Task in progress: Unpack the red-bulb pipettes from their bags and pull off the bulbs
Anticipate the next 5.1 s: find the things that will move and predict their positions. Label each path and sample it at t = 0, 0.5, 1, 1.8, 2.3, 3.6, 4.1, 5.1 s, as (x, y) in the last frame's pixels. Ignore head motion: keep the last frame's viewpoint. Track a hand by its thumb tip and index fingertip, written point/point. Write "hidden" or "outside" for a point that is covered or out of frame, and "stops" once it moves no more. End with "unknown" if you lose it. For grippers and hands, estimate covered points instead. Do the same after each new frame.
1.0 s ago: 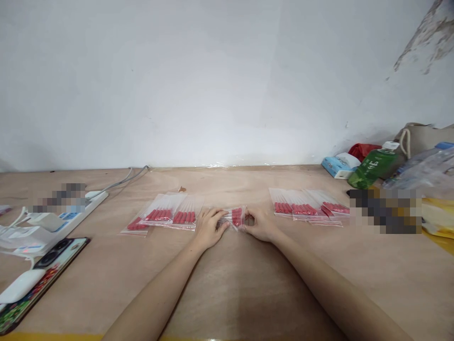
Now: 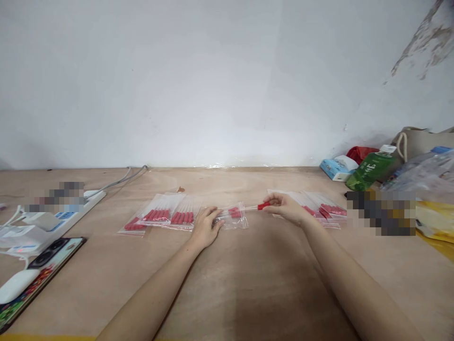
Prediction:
pair of red-bulb pipettes: (257, 207) (263, 204) (262, 202) (264, 202) stops
left hand: (223, 220)/(223, 211) (222, 220)/(223, 212) (223, 221)/(224, 212) (228, 229)/(230, 214) (229, 229)/(232, 214) (225, 223)/(223, 207) (229, 228)/(229, 212) (233, 229)/(237, 216)
right hand: (264, 210)/(265, 203) (264, 207)/(260, 204) (267, 216)/(258, 212) (246, 225)/(245, 218) (249, 224)/(247, 219) (263, 212)/(254, 210) (252, 216)/(249, 215) (262, 202)/(263, 201)

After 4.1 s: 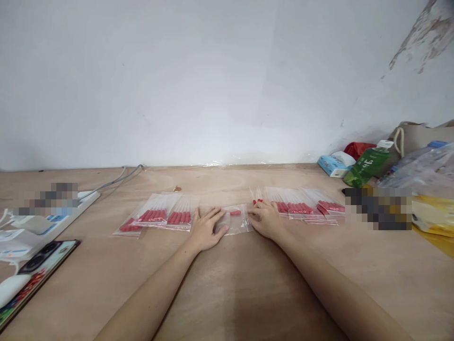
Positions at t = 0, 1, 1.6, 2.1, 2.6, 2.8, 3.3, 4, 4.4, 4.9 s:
clear zip bag: (228, 220) (228, 215) (229, 215) (229, 216) (228, 217) (226, 216) (222, 231) (171, 207) stops
clear zip bag: (181, 212) (181, 212) (181, 212) (181, 212) (181, 212) (181, 212) (181, 212) (185, 215) (207, 214) (225, 210)
red-bulb pipette: hidden (260, 197) (254, 200) (247, 200) stops
right hand: (250, 214)/(248, 213) (260, 200)/(261, 199) (258, 207)/(252, 204) (253, 208)/(255, 203) (258, 205)/(256, 203) (241, 227)/(236, 216) (240, 230)/(234, 218) (246, 223)/(242, 217) stops

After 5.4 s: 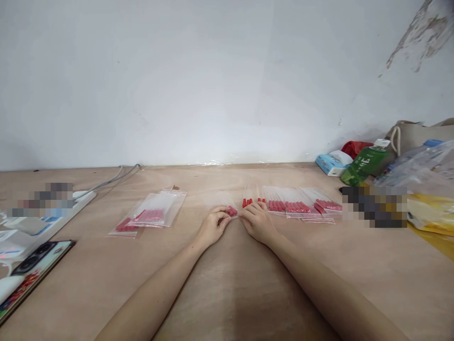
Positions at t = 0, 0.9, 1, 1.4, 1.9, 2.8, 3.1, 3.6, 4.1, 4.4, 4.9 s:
clear zip bag: (222, 208) (222, 209) (221, 208) (222, 209) (223, 209) (228, 223) (226, 225) (226, 225) (223, 225) (224, 225) (224, 220)
pair of red-bulb pipettes: hidden hidden hidden hidden hidden hidden hidden hidden hidden (234, 217) (271, 181)
left hand: (231, 217)/(234, 221) (230, 221)/(230, 223) (227, 220)/(229, 226) (232, 218)/(233, 214) (230, 217)/(233, 220) (228, 228)/(232, 214) (228, 236)/(233, 219) (228, 232)/(230, 216) (229, 234)/(231, 213) (229, 233)/(231, 213) (223, 221)/(223, 210)
right hand: (242, 215)/(239, 218) (242, 218)/(239, 221) (241, 218)/(237, 220) (240, 217)/(238, 219) (237, 218)/(234, 219) (246, 220)/(243, 222) (243, 222)/(242, 221) (238, 239)/(240, 221) (231, 225)/(232, 218) (234, 217)/(234, 215) (276, 184)/(278, 180)

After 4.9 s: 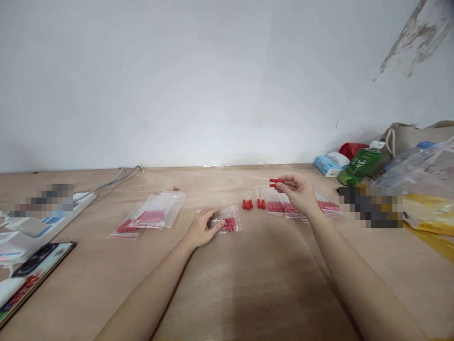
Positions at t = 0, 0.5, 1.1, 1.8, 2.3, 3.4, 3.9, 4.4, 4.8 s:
pair of red-bulb pipettes: (270, 182) (256, 198) (254, 200) (254, 200) hidden hidden hidden hidden hidden
pair of red-bulb pipettes: hidden hidden hidden (234, 221) (256, 201) (256, 201) hidden hidden hidden
red-bulb pipette: hidden hidden hidden hidden (227, 227) (227, 227) (227, 227) (239, 216) (271, 192)
left hand: (222, 222)/(222, 211) (220, 219)/(220, 212) (225, 230)/(226, 214) (226, 230)/(227, 214) (227, 231)/(228, 215) (226, 230)/(228, 216) (227, 228)/(229, 216) (226, 231)/(228, 214) (223, 233)/(235, 218)
right hand: (275, 185)/(276, 181) (258, 204)/(252, 202) (237, 223)/(234, 218) (236, 225)/(235, 219) (263, 199)/(264, 197) (239, 227)/(238, 223) (235, 232)/(232, 228) (246, 217)/(244, 215) (272, 195)/(272, 193)

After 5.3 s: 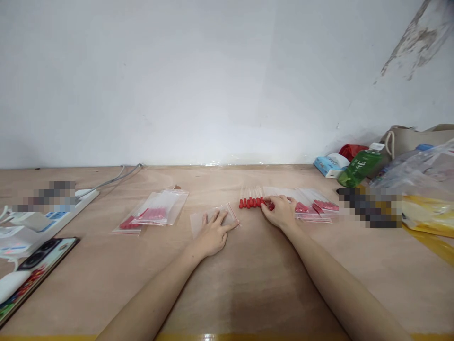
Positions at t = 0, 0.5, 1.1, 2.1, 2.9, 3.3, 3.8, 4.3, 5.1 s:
clear zip bag: (215, 221) (215, 225) hidden (171, 209) stops
clear zip bag: (156, 209) (156, 209) hidden (227, 215) (227, 212) (227, 213) (227, 212) (227, 213) (223, 214)
left hand: (224, 233)/(239, 223) (209, 215)/(204, 211) unknown
right hand: (265, 203)/(264, 201) (246, 217)/(243, 218) (248, 215)/(246, 216) (240, 224)/(235, 226) (240, 224)/(239, 229) (238, 225)/(237, 226) (239, 224)/(237, 227) (237, 227)/(234, 229) (234, 229)/(230, 230)

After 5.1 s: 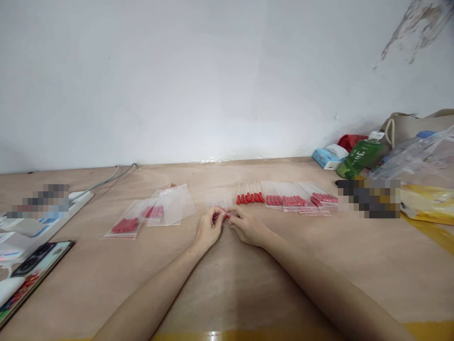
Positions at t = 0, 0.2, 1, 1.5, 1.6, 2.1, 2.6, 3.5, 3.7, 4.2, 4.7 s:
clear zip bag: (220, 211) (222, 214) (222, 221) stops
pair of red-bulb pipettes: hidden hidden hidden hidden hidden (233, 213) (255, 197) (243, 194) (245, 196) stops
left hand: (224, 214)/(225, 216) (224, 216)/(227, 214) (224, 229)/(224, 212) stops
right hand: (233, 225)/(229, 226) (239, 228)/(240, 232) (236, 235)/(234, 212) (233, 221)/(232, 218) (232, 221)/(230, 217) (238, 215)/(237, 209) (264, 192)/(263, 192) (239, 198)/(238, 198) (244, 200)/(244, 201) (231, 226)/(235, 224) (235, 227)/(231, 224)

